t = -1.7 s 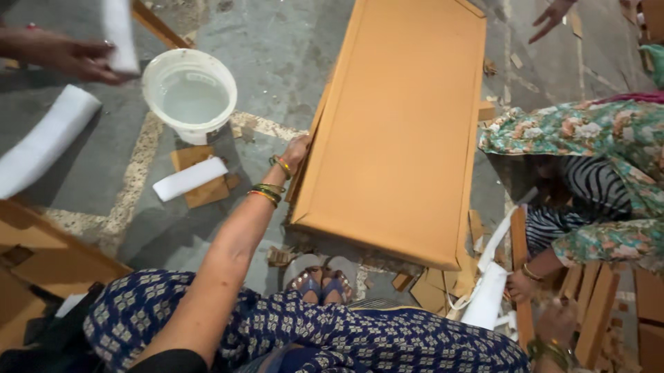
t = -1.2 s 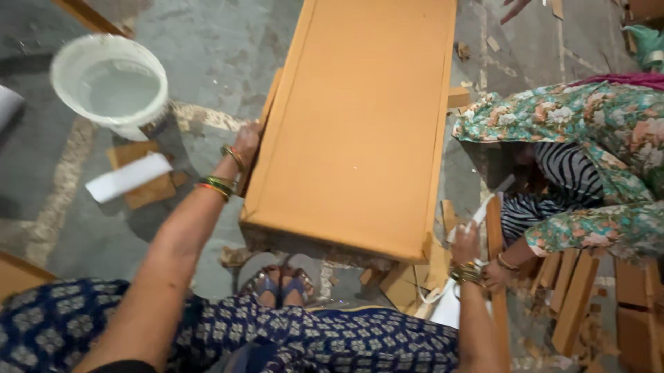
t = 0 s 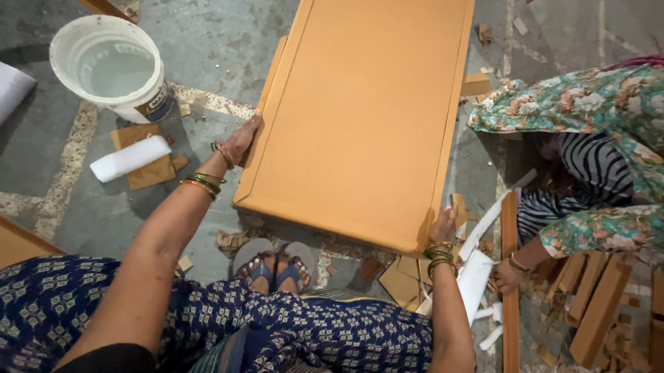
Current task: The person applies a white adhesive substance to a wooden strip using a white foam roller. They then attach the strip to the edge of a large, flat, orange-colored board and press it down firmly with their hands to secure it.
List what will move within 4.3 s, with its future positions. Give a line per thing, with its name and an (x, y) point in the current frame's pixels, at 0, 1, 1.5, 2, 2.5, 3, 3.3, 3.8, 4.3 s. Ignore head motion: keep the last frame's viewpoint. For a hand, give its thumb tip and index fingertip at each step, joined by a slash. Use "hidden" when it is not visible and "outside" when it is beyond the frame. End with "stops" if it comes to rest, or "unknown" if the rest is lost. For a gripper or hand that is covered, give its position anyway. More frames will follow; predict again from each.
orange wooden edge strip: (262, 102) (255, 119) (264, 87) (266, 92) (269, 89) (266, 97) (265, 93) (262, 104) (260, 115)
left hand: (259, 117)/(273, 127) (262, 133)/(257, 147) (260, 116)/(262, 127) (258, 114)/(269, 125) (268, 86)/(275, 93) (269, 82)/(283, 81) (269, 79)/(279, 87) (266, 92)/(278, 93) (283, 63)/(285, 62)
right hand: (450, 203)/(456, 199) (443, 204)/(454, 200) (444, 205)/(456, 201) (444, 203)/(456, 197) (443, 203)/(456, 198) (443, 203)/(454, 196) (444, 205)/(453, 199) (444, 205)/(455, 199) (437, 207)/(449, 200)

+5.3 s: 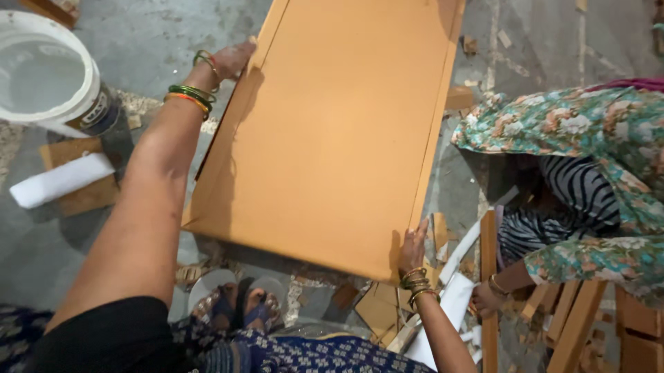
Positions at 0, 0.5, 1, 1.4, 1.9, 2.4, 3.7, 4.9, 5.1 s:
orange wooden edge strip: (224, 119) (214, 144) (216, 145) (218, 148) (219, 141) (210, 141) (211, 123) (210, 142) (205, 148)
left hand: (254, 55)/(255, 52) (211, 83)/(246, 77) (247, 111)/(248, 89) (248, 106)/(240, 92) (226, 150)/(217, 135) (232, 131)/(226, 110) (258, 51)/(245, 23) (223, 143)/(203, 123) (207, 173)/(187, 158)
right hand: (410, 230)/(427, 219) (410, 229)/(426, 220) (407, 227)/(428, 217) (405, 226)/(429, 216) (401, 222)/(430, 214) (398, 224)/(421, 216) (396, 232)/(424, 219) (395, 225)/(428, 218) (396, 224)/(432, 220)

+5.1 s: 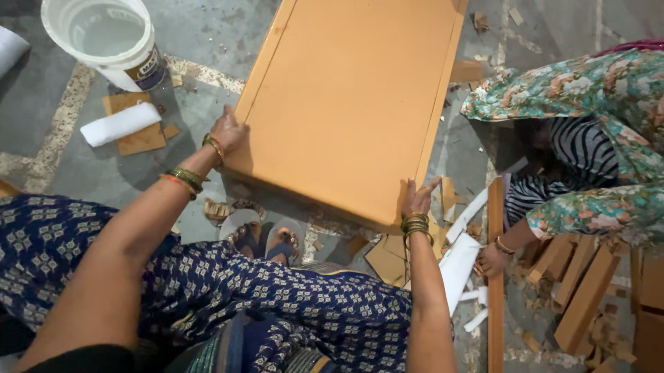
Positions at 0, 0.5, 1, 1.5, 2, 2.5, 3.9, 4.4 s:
orange wooden edge strip: (247, 102) (244, 99) (244, 94) (244, 92) (248, 95) (242, 94) (254, 88) (254, 87)
left hand: (247, 125)/(229, 112) (234, 116)/(216, 119) (263, 65)/(257, 43) (274, 51)/(262, 26) (282, 17)/(273, 16) (278, 23)/outside (269, 128)/(254, 91) (267, 126)/(255, 94)
right hand: (411, 178)/(445, 176) (411, 180)/(442, 177) (406, 182)/(436, 174) (406, 182)/(436, 173) (407, 185)/(434, 178) (405, 185)/(433, 177) (425, 179)/(452, 176) (426, 178)/(451, 174)

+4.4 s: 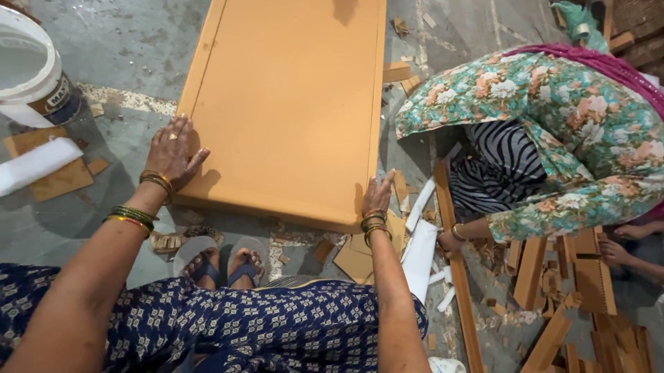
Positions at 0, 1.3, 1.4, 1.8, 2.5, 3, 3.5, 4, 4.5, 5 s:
orange wooden edge strip: (185, 114) (187, 112) (185, 111) (182, 107) (189, 120) (198, 129) (206, 132) (185, 106) (179, 115) (183, 112)
left hand: (206, 151)/(187, 120) (194, 144)/(184, 135) (192, 143)/(183, 134) (188, 141)/(180, 131) (204, 105)/(189, 79) (202, 76)/(200, 79) (204, 67)/(197, 67) (197, 94)/(184, 81) (189, 121)/(173, 118) (191, 136)/(178, 133)
right hand: (373, 178)/(395, 170) (434, 205)/(408, 174) (431, 207)/(406, 177) (424, 198)/(404, 179) (388, 181)/(400, 182) (384, 192)/(394, 191) (376, 192)/(393, 195) (375, 190)/(391, 193) (375, 179)/(393, 181) (377, 180)/(394, 183)

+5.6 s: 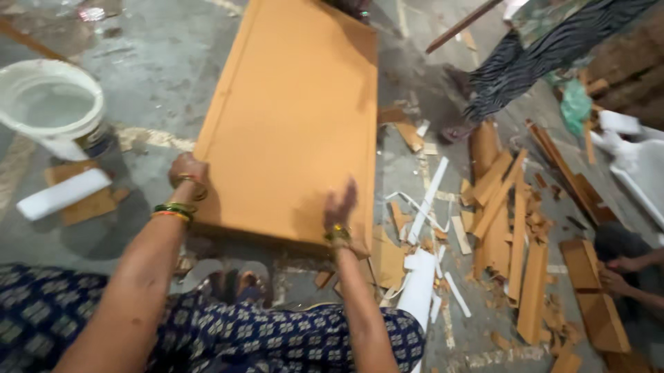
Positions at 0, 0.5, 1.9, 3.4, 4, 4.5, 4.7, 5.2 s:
left hand: (202, 162)/(195, 161) (197, 176)/(191, 175) (239, 119)/(229, 105) (225, 103)/(221, 86) (233, 142)/(218, 143) (233, 130)/(228, 112) (232, 127)/(225, 108) (239, 105)/(223, 89)
right hand: (331, 189)/(350, 176) (168, 143)/(156, 117) (182, 209)/(177, 196) (174, 198)/(175, 186) (163, 202)/(164, 188) (159, 209)/(157, 194) (161, 216)/(158, 200) (171, 219)/(168, 204)

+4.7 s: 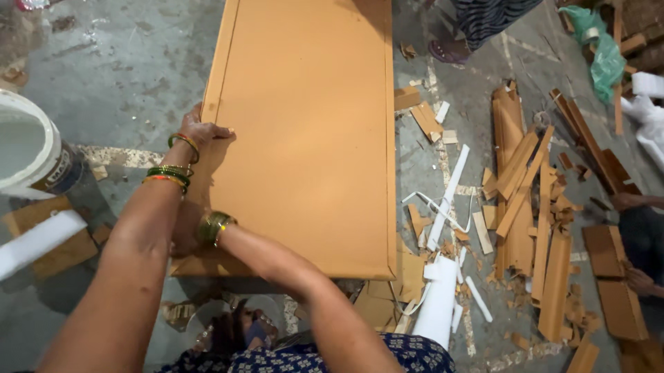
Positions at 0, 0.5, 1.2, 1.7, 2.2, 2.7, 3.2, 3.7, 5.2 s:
orange wooden edge strip: (195, 178) (201, 170) (200, 181) (200, 178) (194, 182) (200, 178) (205, 176) (197, 185) (191, 193)
left hand: (229, 132)/(218, 107) (235, 98)/(214, 78) (217, 132)/(213, 137) (215, 100)/(205, 100) (198, 182)/(187, 180) (221, 152)/(203, 146) (224, 102)/(218, 92) (197, 177)/(198, 173) (187, 101)/(188, 121)
right hand: (155, 250)/(150, 229) (167, 249)/(162, 229) (158, 250)/(147, 227) (164, 256)/(157, 237) (150, 246)/(151, 224) (155, 263)/(159, 241) (159, 265)/(157, 246) (156, 241)/(152, 222) (374, 227)/(394, 220)

